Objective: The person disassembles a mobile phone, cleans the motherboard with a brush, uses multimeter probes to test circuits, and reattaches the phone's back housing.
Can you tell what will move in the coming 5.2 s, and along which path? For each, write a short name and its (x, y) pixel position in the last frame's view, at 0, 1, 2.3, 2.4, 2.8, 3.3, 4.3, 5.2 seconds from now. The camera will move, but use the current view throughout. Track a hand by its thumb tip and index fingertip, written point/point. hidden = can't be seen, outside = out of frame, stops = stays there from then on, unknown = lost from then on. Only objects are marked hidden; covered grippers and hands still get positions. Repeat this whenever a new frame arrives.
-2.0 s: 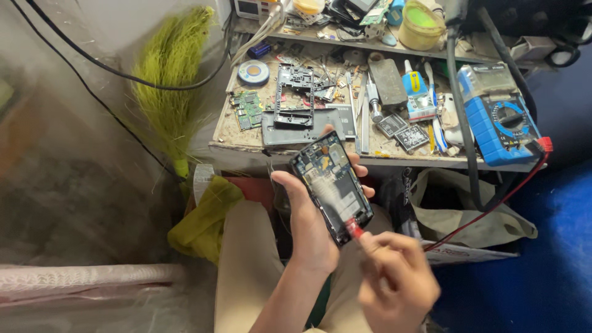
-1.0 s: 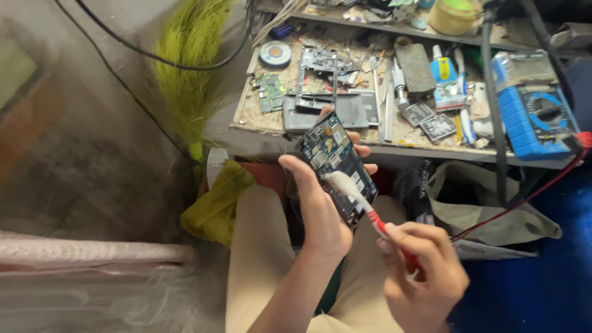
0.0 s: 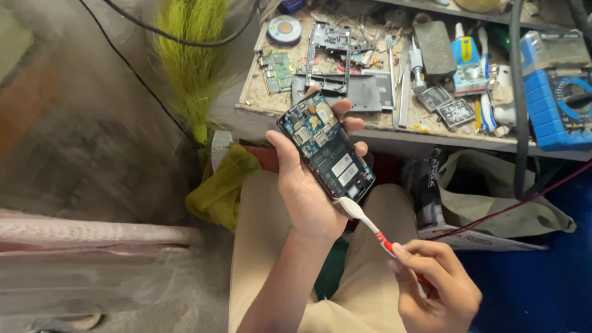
opened black smartphone: (326, 150) (318, 150) (308, 150) (315, 156) (316, 165) (331, 165) (348, 167) (333, 170)
red and white toothbrush: (386, 243) (404, 226) (392, 227) (396, 224) (395, 227) (393, 216) (393, 181) (384, 206)
left hand: (266, 134)/(313, 91) (251, 135)/(300, 89) (240, 132)/(292, 84) (246, 135)/(301, 86) (249, 140)/(304, 91) (267, 135)/(330, 90) (283, 140)/(350, 93) (261, 146)/(326, 99)
right hand: (394, 258)/(394, 244) (406, 252)/(408, 238) (399, 241)/(404, 233) (402, 237)/(407, 228) (405, 248)/(404, 229) (403, 229)/(406, 214) (404, 207)/(405, 198) (394, 229)/(398, 217)

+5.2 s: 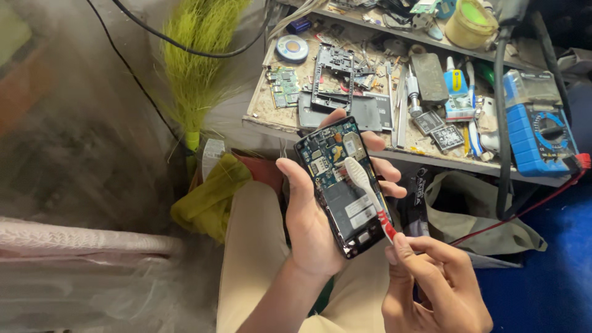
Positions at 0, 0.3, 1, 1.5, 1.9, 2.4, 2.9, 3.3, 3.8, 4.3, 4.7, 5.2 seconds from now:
opened black smartphone: (343, 187) (344, 188) (348, 189) (321, 172) (317, 172) (314, 171) (317, 171) (315, 162) (292, 157) (286, 159) (296, 154) (317, 158)
red and white toothbrush: (387, 225) (388, 226) (392, 228) (463, 192) (424, 105) (409, 97) (411, 102) stops
black plastic phone midframe housing: (333, 78) (333, 78) (333, 78) (333, 78) (333, 78) (333, 78) (333, 78) (333, 78) (333, 78) (348, 53) (323, 129) (314, 159)
left hand: (277, 158)/(341, 118) (281, 159)/(342, 120) (283, 157)/(345, 119) (258, 148)/(309, 105) (252, 147)/(301, 106) (251, 145)/(298, 107) (254, 145)/(304, 105) (250, 140)/(299, 100) (230, 145)/(276, 109) (221, 145)/(273, 108) (235, 144)/(288, 103) (254, 152)/(295, 103)
right hand: (392, 248)/(398, 236) (394, 247)/(401, 235) (398, 258)/(403, 243) (465, 224)/(473, 213) (427, 130)/(434, 118) (411, 112)/(414, 105) (431, 103)/(439, 99) (419, 105)/(432, 103) (365, 76)/(381, 65) (366, 45)/(377, 18) (347, 144)/(351, 129) (321, 187)/(309, 161)

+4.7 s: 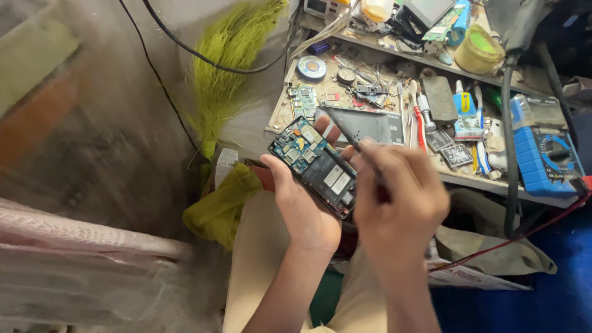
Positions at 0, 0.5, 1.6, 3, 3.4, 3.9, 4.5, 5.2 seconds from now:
opened black smartphone: (314, 166) (335, 170) (381, 175) (387, 203) (418, 198) (409, 189) (434, 171) (401, 147)
black plastic phone midframe housing: (353, 143) (343, 169) (413, 172) (429, 199) (457, 195) (444, 188) (475, 170) (433, 146)
left hand: (259, 156)/(308, 120) (279, 163)/(316, 120) (352, 176)/(369, 125) (395, 190)/(392, 179) (415, 204)/(409, 189) (395, 196)/(393, 186) (403, 198)/(403, 188) (390, 184)/(386, 172)
right hand: (364, 159)/(368, 145) (339, 198)/(330, 172) (370, 205)/(387, 171) (405, 196)/(414, 181) (442, 184)/(445, 181) (421, 180)/(420, 175) (432, 181)/(434, 173) (394, 192)/(396, 177)

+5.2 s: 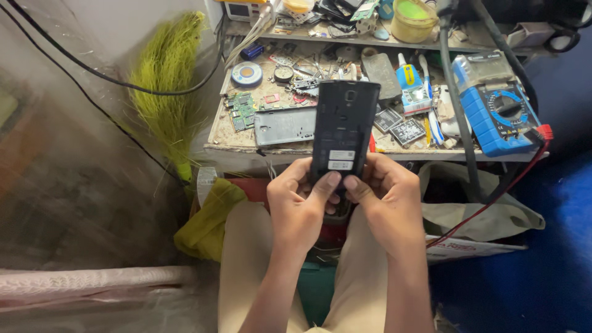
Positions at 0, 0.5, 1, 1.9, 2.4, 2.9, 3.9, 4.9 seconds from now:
opened black smartphone: (343, 134) (357, 136) (344, 183) (347, 226) (345, 220) (360, 219) (374, 186) (363, 177)
black plastic phone midframe housing: (343, 133) (357, 135) (344, 180) (347, 222) (344, 217) (360, 215) (374, 184) (363, 176)
left hand: (337, 173)/(333, 162) (362, 182)/(333, 139) (340, 197)/(343, 177) (367, 239)/(344, 207) (362, 232)/(340, 206) (357, 218)/(341, 189) (332, 211)/(335, 176) (359, 207)/(356, 197)
right hand: (347, 179)/(348, 164) (366, 163)/(376, 134) (376, 181)/(363, 175) (363, 220)/(376, 201) (353, 230)/(354, 203) (376, 239)/(375, 200) (440, 185)/(415, 136) (368, 221)/(398, 134)

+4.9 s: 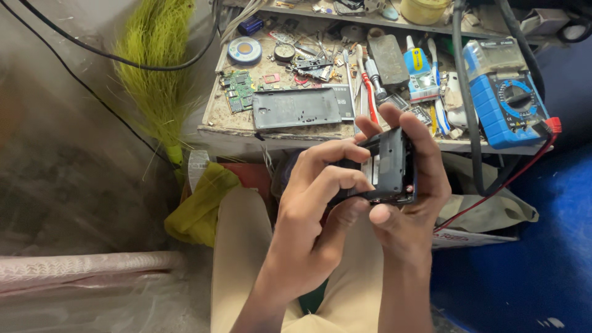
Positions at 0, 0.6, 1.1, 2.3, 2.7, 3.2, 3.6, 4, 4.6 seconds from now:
opened black smartphone: (370, 170) (378, 176) (378, 183) (369, 210) (367, 205) (361, 195) (348, 202) (370, 182) (351, 167)
black plastic phone midframe housing: (370, 169) (378, 175) (378, 182) (369, 210) (367, 205) (361, 197) (348, 202) (370, 182) (351, 167)
left hand: (365, 202)/(363, 192) (343, 223)/(373, 196) (368, 227)/(380, 204) (368, 231)/(386, 192) (370, 203)/(375, 184) (346, 198)/(338, 176) (368, 193)/(353, 182) (381, 184)/(363, 170) (357, 181)/(326, 167)
right hand: (375, 219)/(408, 123) (376, 231)/(428, 117) (384, 245)/(434, 127) (400, 259)/(441, 154) (402, 217)/(411, 156) (383, 203)/(394, 167) (353, 154)/(354, 140) (385, 157)/(389, 137) (381, 167)/(378, 143)

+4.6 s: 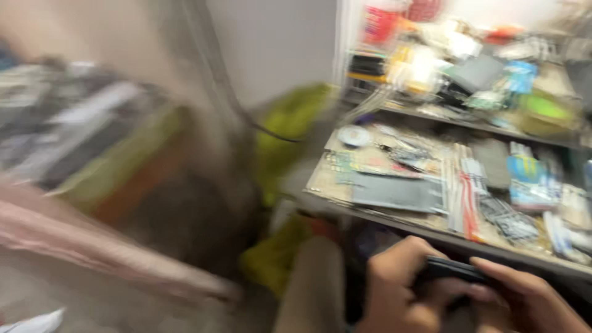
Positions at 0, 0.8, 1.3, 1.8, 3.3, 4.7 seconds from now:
opened black smartphone: (455, 276) (465, 296) (475, 304) (462, 299) (374, 266) (361, 261)
black plastic phone midframe housing: (455, 276) (465, 297) (475, 305) (462, 300) (374, 266) (361, 261)
left hand: (463, 292)/(434, 267) (471, 300)/(457, 286) (486, 318)/(479, 285) (460, 283)/(454, 284) (356, 247)/(369, 240) (339, 244)/(356, 238)
right hand: (487, 286)/(487, 260) (474, 305)/(488, 288) (490, 303)/(506, 289) (496, 293)/(507, 279) (488, 173)/(501, 161) (468, 238)/(479, 216)

